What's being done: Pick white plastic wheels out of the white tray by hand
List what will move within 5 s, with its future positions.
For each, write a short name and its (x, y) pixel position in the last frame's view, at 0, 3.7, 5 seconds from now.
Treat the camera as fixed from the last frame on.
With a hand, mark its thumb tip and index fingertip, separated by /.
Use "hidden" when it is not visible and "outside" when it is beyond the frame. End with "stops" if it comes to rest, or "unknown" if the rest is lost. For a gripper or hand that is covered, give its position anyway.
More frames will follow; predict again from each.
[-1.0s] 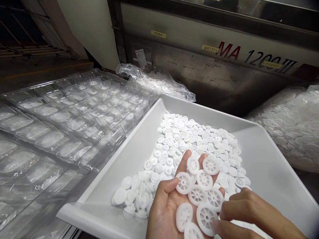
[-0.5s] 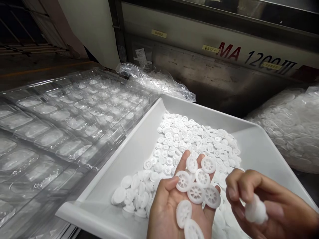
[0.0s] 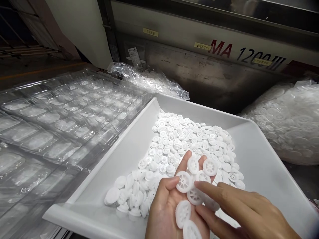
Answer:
handful of white plastic wheels: (195, 190) hidden (209, 204)
right hand: (208, 207)/(199, 189) (225, 175)/(218, 174) (205, 201)/(197, 185)

